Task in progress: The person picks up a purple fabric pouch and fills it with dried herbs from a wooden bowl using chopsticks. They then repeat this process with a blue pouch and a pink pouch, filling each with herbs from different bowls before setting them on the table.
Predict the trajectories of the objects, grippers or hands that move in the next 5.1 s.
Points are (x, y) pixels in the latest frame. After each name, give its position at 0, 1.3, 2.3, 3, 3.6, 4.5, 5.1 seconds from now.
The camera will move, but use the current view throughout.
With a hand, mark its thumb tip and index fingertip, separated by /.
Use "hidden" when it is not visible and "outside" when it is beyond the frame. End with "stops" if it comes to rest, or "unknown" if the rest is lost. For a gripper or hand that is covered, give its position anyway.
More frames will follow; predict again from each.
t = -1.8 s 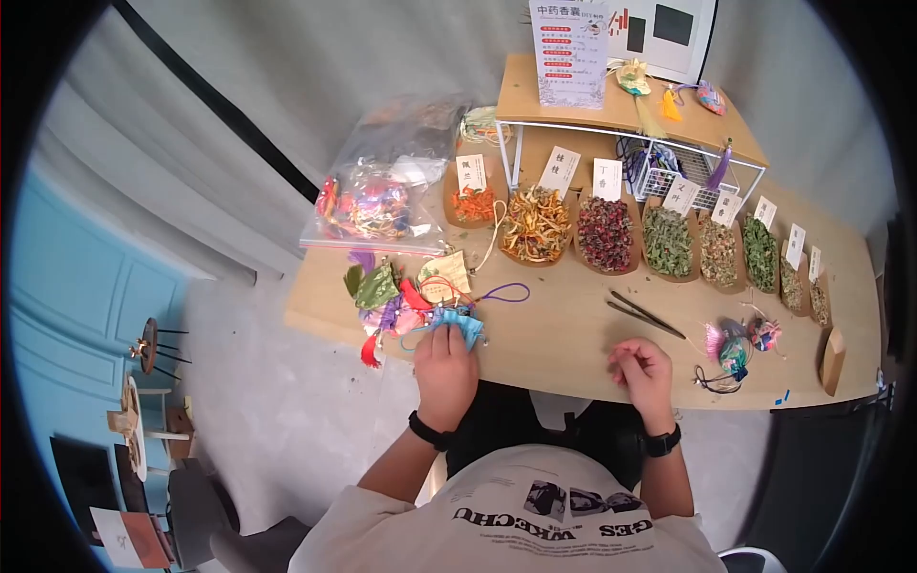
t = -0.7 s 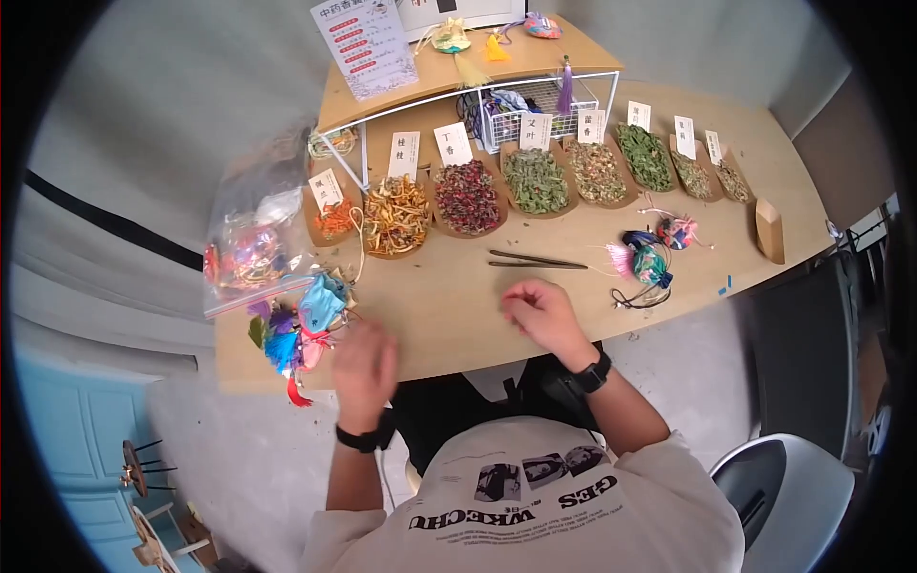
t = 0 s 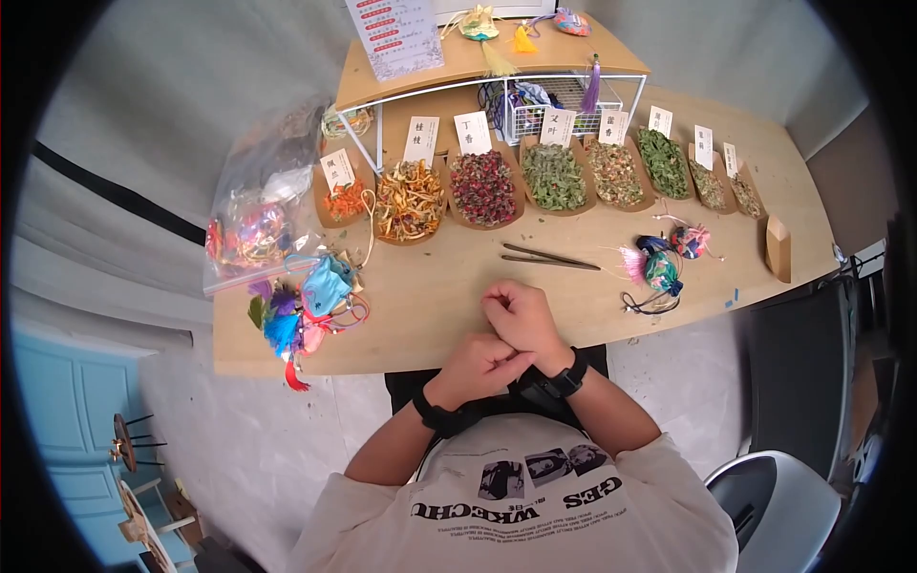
teal and navy tasseled pouch: (661, 269) (661, 269) (661, 269) (659, 264) (560, 289) (460, 317) (468, 319)
left hand: (528, 361)/(518, 364) (516, 356)/(520, 358) (513, 353)/(519, 357) (493, 338)/(507, 351) (507, 345)/(510, 336) (463, 342)/(460, 339) (470, 341)/(467, 334)
right hand: (489, 300)/(487, 298) (489, 296)/(487, 295) (492, 295)/(490, 296) (661, 270)/(678, 270) (565, 291)/(581, 287) (475, 347)/(477, 336) (480, 335)/(480, 330)

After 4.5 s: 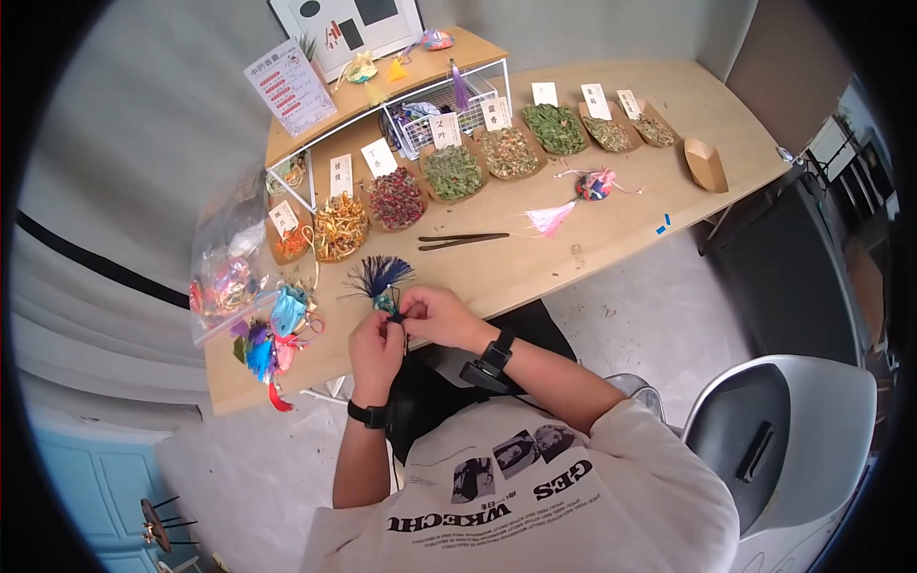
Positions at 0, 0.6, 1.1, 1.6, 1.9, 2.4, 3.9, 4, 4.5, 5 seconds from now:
teal and navy tasseled pouch: (388, 304) (395, 303) (386, 305) (382, 300) (376, 303) (369, 299) (376, 299) (378, 301) (378, 300) (383, 307)
left hand: (395, 324)/(394, 324) (399, 320)/(396, 316) (394, 324)/(390, 318) (389, 320)/(385, 315) (383, 320)/(378, 315) (375, 317)/(371, 316) (378, 318)/(368, 318) (380, 315)/(372, 316) (380, 320)/(368, 309) (386, 326)/(371, 309)
right hand: (405, 325)/(405, 315) (407, 314)/(405, 309) (404, 316)/(406, 314) (403, 311)/(397, 316) (407, 310)/(405, 320) (397, 309)/(401, 318) (404, 300)/(417, 302) (403, 300)/(417, 304) (409, 304)/(420, 303) (414, 310)/(419, 303)

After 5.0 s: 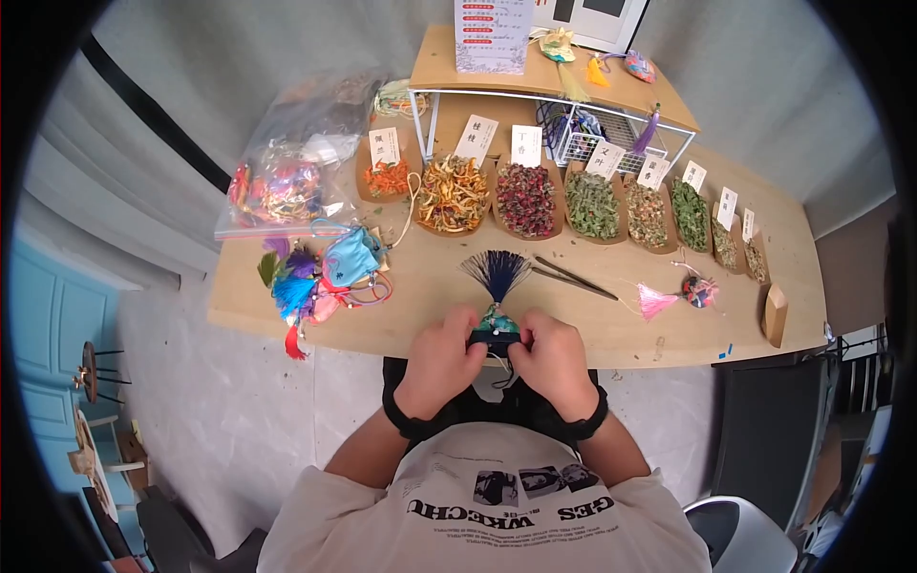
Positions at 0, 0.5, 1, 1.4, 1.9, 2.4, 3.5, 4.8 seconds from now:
teal and navy tasseled pouch: (496, 329) (512, 320) (540, 316) (524, 322) (499, 305) (508, 198) (560, 177) (536, 189)
left hand: (477, 342)/(471, 319) (496, 363)/(512, 342) (473, 372)/(469, 364) (506, 384)/(487, 303) (525, 339)/(508, 281) (516, 228)/(503, 195) (545, 199)/(529, 169) (532, 203)/(512, 179)
right hand: (518, 341)/(528, 338) (531, 321)/(542, 319) (557, 306)/(553, 294) (547, 307)/(544, 299) (567, 298)/(552, 298) (593, 318)/(588, 312) (593, 324)/(589, 321) (598, 322)/(594, 313)

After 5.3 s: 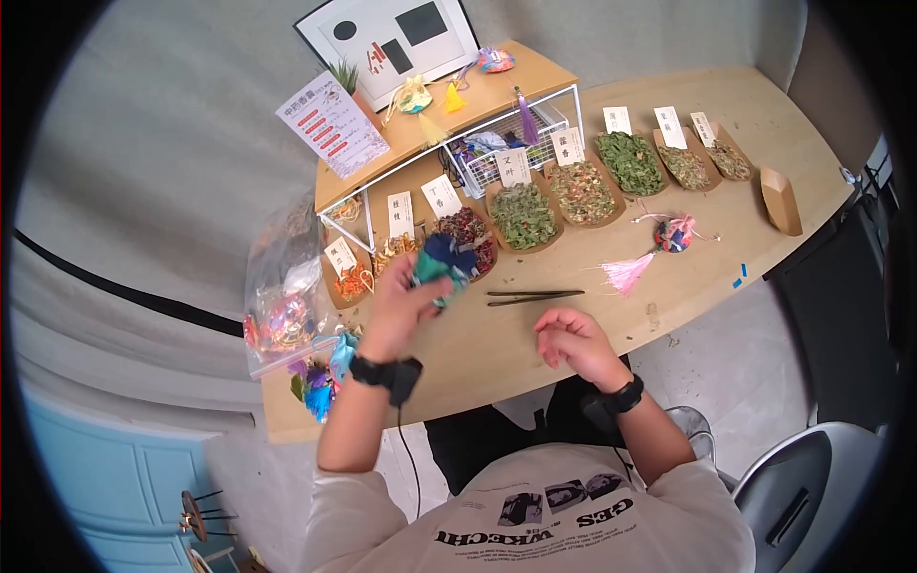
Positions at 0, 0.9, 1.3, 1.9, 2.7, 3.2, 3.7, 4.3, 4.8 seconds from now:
teal and navy tasseled pouch: (441, 266) (481, 375) (480, 375) (484, 388) (481, 375) (460, 368) (452, 365) (463, 370) (464, 366)
dark wooden tongs: (534, 295) (534, 295) (534, 295) (534, 295) (530, 296) (569, 307) (568, 321) (491, 371) (483, 368)
left hand: (451, 286)/(439, 269) (473, 374)/(473, 346) (473, 372)/(475, 353) (478, 380)/(476, 364) (470, 371)/(467, 355) (453, 368)/(449, 353) (452, 368)/(448, 352) (454, 373)/(452, 359) (452, 373)/(455, 357)
right hand: (546, 336)/(537, 330) (511, 364)/(496, 357) (510, 365)/(501, 360) (501, 373)/(488, 361) (548, 309)/(546, 294) (566, 314)/(572, 307) (548, 336)/(553, 325) (462, 384)/(461, 370) (461, 377)/(461, 364)

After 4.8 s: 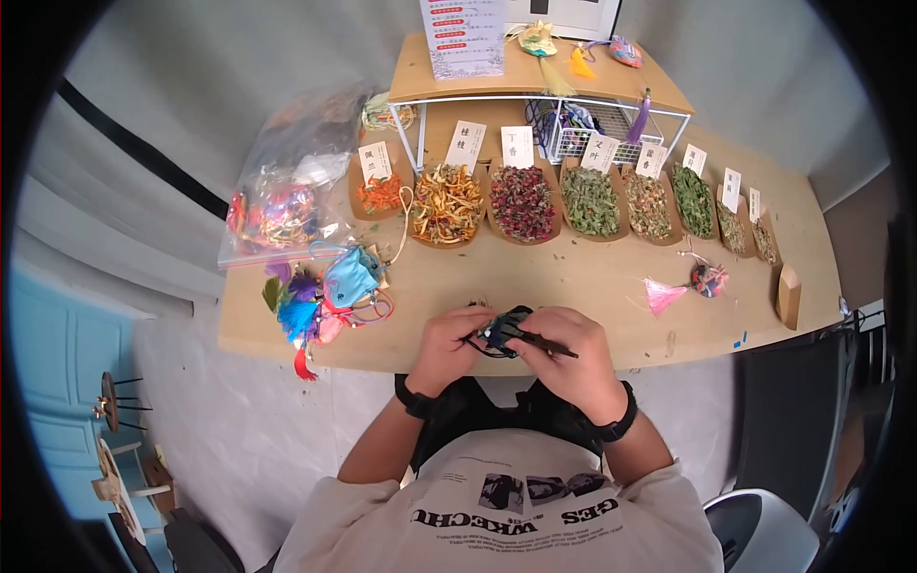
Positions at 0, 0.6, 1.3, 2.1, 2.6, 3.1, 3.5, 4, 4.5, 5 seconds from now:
teal and navy tasseled pouch: (503, 331) (503, 337) (505, 336) (479, 294) (478, 299) (524, 340) (453, 320) (313, 270) stops
pink tasseled pouch: (708, 278) (708, 278) (708, 278) (708, 278) (708, 278) (708, 278) (708, 278) (710, 279) (718, 275) (519, 326)
dark wooden tongs: (536, 341) (538, 350) (575, 383) (595, 242) (596, 272) stops
left hand: (485, 333)/(498, 319) (481, 332)/(497, 318) (482, 332)/(494, 314) (470, 321)/(474, 287) (454, 328)/(461, 289) (502, 333)/(507, 312) (433, 299)/(424, 295) (347, 294)/(324, 264) (371, 297)/(348, 265) (496, 335)/(494, 309)
right hand: (517, 345)/(526, 331) (520, 352)/(531, 342) (549, 379)/(563, 366) (574, 240)/(582, 236) (614, 290)/(599, 295) (540, 327)/(542, 326) (593, 314)/(588, 307) (711, 277)/(719, 295) (711, 279)/(720, 280) (525, 333)/(527, 310)

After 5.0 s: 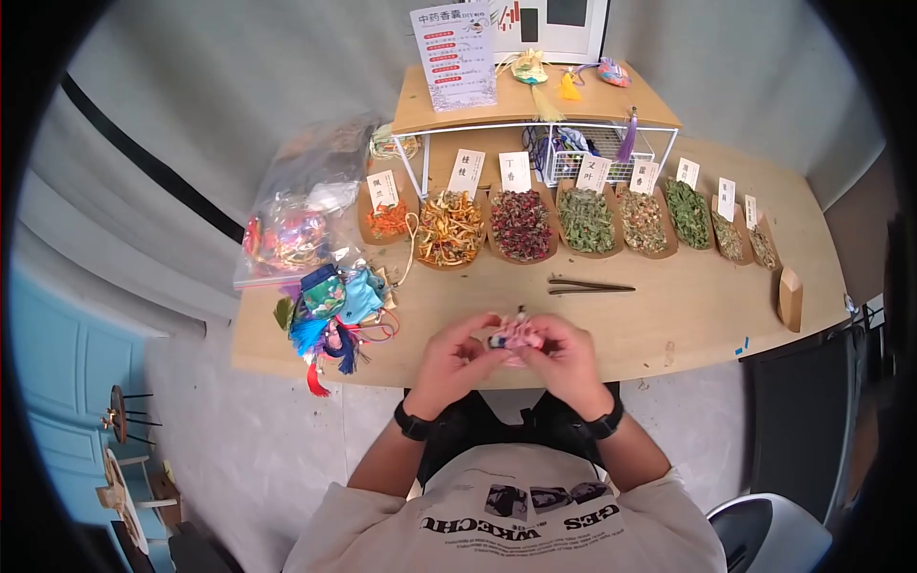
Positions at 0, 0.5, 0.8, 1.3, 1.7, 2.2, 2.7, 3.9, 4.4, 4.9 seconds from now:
left hand: (494, 348)/(493, 323) (497, 343)/(500, 336) (503, 350)/(502, 332) (504, 356)/(499, 348) (498, 357)/(497, 350) (505, 364)/(507, 353) (494, 356)/(490, 352) (487, 358)/(479, 358) (532, 386)/(517, 312) (534, 365)/(520, 314)
right hand: (522, 345)/(523, 324) (510, 347)/(512, 336) (517, 343)/(520, 337) (515, 355)/(512, 344) (512, 364)/(509, 347) (516, 363)/(519, 355) (526, 351)/(525, 348) (528, 345)/(538, 344) (533, 340)/(535, 351) (571, 321)/(559, 323)

